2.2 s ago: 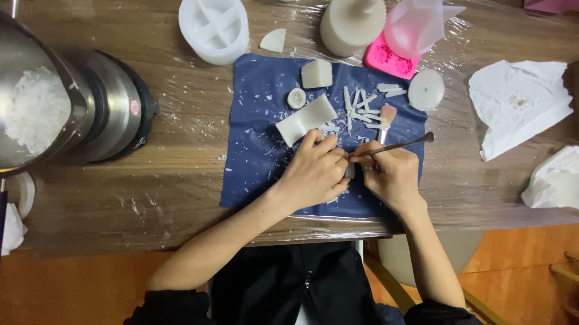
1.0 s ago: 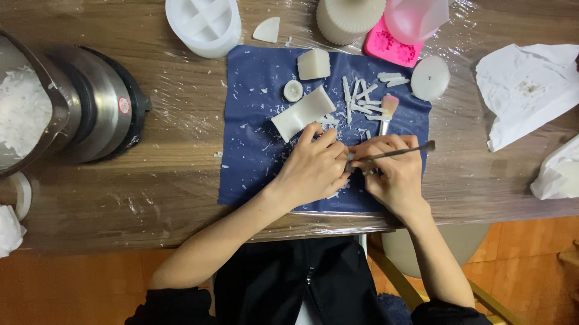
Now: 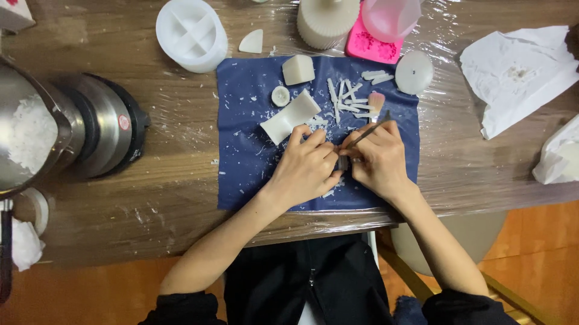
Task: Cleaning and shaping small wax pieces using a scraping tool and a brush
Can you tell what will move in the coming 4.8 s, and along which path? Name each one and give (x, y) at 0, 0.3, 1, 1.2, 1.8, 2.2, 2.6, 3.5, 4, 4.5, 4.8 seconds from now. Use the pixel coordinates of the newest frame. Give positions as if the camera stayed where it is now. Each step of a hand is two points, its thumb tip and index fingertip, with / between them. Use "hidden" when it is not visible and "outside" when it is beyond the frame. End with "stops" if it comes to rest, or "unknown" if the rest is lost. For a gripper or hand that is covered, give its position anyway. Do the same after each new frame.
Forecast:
long metal scraping tool: (365, 135) (361, 133) (384, 149) (387, 144) (366, 138) (362, 136) (355, 134) (406, 109) (414, 170) (393, 207) (382, 177)
small ridged white wax piece: (342, 162) (342, 162) (343, 157) (344, 158) (343, 160) (344, 162) (344, 161) (346, 158) (345, 159) (340, 154) (340, 151)
left hand: (341, 168)/(327, 162) (339, 170)/(333, 156) (339, 166)/(340, 147) (339, 166)/(340, 148) (338, 165)/(338, 150) (339, 165)/(338, 151) (338, 166)/(336, 153) (330, 160)/(343, 149) (335, 152)/(351, 143) (339, 167)/(335, 144) (342, 168)/(337, 144)
right hand: (339, 145)/(347, 152) (341, 144)/(349, 150) (345, 164)/(352, 164) (348, 163)/(355, 164) (339, 160)/(349, 160) (342, 152)/(352, 155) (344, 147)/(349, 151) (361, 139)/(365, 140) (377, 158)/(375, 153) (364, 170)/(360, 157) (351, 169)/(350, 157)

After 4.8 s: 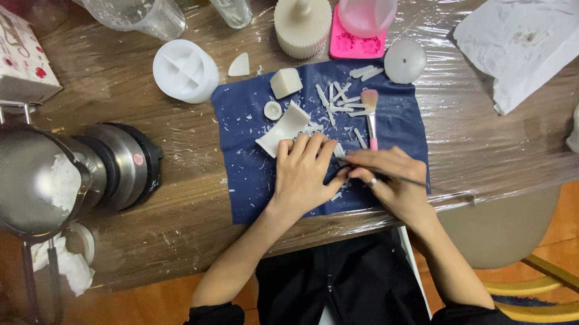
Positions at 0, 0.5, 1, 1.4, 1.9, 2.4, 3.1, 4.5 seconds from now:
long metal scraping tool: (382, 172) (394, 170) (374, 194) (381, 207) (403, 190) (417, 194) (388, 179) (423, 234)
small ridged white wax piece: (338, 152) (340, 156) (339, 154) (338, 153) (340, 156) (341, 156) (341, 158) (342, 166)
left hand: (344, 168)/(333, 146) (339, 164)/(334, 147) (339, 166)/(333, 146) (340, 166)/(332, 147) (342, 166)/(333, 149) (343, 166)/(333, 150) (340, 165)/(334, 147) (338, 169)/(337, 165)
right hand: (349, 169)/(347, 157) (348, 154)/(345, 150) (341, 164)/(341, 164) (348, 174)/(346, 174) (355, 167)/(354, 171) (362, 174)/(359, 176) (342, 158)/(341, 161) (368, 192)/(362, 187)

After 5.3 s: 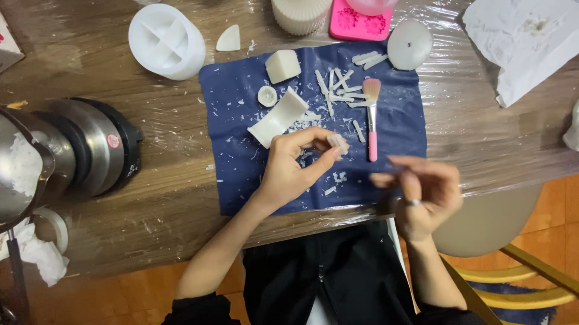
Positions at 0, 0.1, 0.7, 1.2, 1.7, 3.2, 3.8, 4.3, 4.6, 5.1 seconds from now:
long metal scraping tool: (394, 200) (385, 216) (362, 205) (370, 221) (373, 226) (383, 226) (386, 228) stops
small ridged white wax piece: (337, 144) (338, 144) (342, 148) (352, 160) (351, 165) (345, 166) (355, 169) (350, 164) (348, 165) (347, 174)
left hand: (340, 149)/(343, 144) (338, 144)/(345, 142) (337, 148)/(348, 142) (345, 168)/(358, 159) (345, 173)/(355, 164) (343, 158)/(353, 144) (348, 178)/(358, 146) (353, 179)/(361, 143) (353, 179)/(363, 142) (352, 188)/(352, 168)
right hand: (402, 171)/(418, 163) (385, 170)/(405, 142) (353, 175)/(348, 142) (356, 173)/(352, 144) (356, 175)/(351, 151) (356, 190)/(352, 154) (363, 182)/(363, 151) (361, 175)/(361, 152) (360, 173)/(358, 153) (361, 178)/(354, 159)

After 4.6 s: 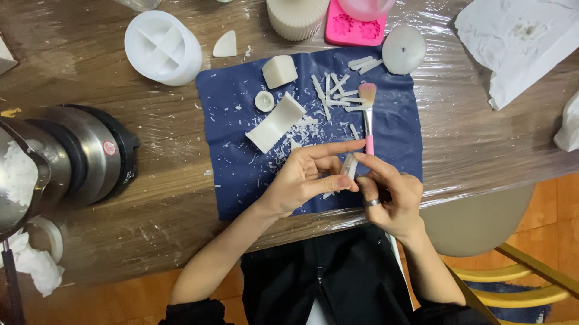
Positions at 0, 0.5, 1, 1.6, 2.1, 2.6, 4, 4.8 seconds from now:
long metal scraping tool: (386, 230) (387, 231) (389, 231) (385, 222) (380, 214) (361, 214) (386, 214) (401, 176)
small ridged white wax piece: (348, 168) (348, 177) (349, 181) (345, 164) (335, 146) (328, 147) (346, 146) (339, 166)
left hand: (354, 182)/(362, 145) (352, 190)/(353, 171) (355, 192)/(349, 181) (348, 169)/(349, 167) (337, 148)/(336, 144) (329, 148)/(330, 121) (343, 154)/(347, 147) (326, 155)/(331, 159)
right hand: (360, 175)/(357, 155) (361, 181)/(354, 162) (362, 181)/(353, 166) (367, 164)/(354, 145) (362, 167)/(349, 135) (345, 185)/(336, 155) (362, 168)/(356, 141) (397, 165)/(387, 168)

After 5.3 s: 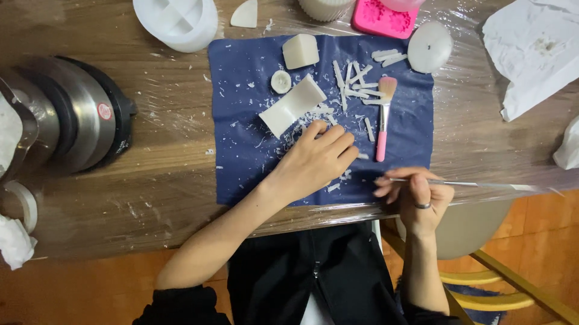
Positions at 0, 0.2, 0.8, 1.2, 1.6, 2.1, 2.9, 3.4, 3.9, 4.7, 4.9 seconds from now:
long metal scraping tool: (457, 183) (458, 193) (425, 182) (416, 180) (432, 168) (419, 182) (451, 177) (417, 180) (450, 173) (425, 163) (426, 158)
small ridged white wax piece: (360, 155) (358, 146) (356, 145) stops
right hand: (417, 175)/(390, 175) (398, 166)/(383, 161) (364, 159)/(366, 159) (352, 155)/(356, 158) (363, 147)/(367, 151) (355, 154)/(359, 158) (379, 152)/(381, 154) (352, 153)/(355, 157) (376, 148)/(377, 152) (354, 149)/(355, 153) (354, 147)/(355, 150)

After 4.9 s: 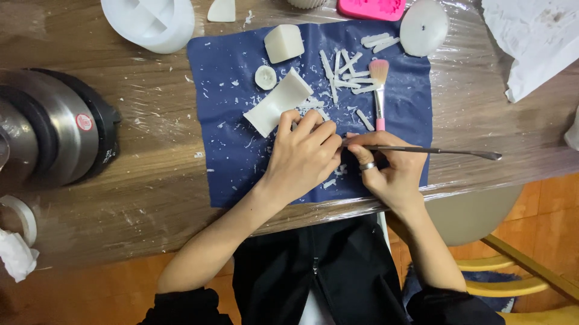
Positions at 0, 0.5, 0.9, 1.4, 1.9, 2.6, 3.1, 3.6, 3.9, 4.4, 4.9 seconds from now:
long metal scraping tool: (421, 150) (425, 158) (429, 157) (456, 156) (415, 163) (414, 160) (434, 163) (402, 171) (411, 164) (423, 158) (438, 165)
right hand: (344, 142)/(346, 145) (352, 141)/(354, 145) (360, 137)/(361, 145) (376, 134)/(378, 139) (348, 147)/(353, 151) (361, 141)/(362, 148) (365, 146)/(369, 148) (346, 148)/(352, 155) (350, 144)/(355, 153) (364, 138)/(368, 146) (362, 145)/(367, 149)

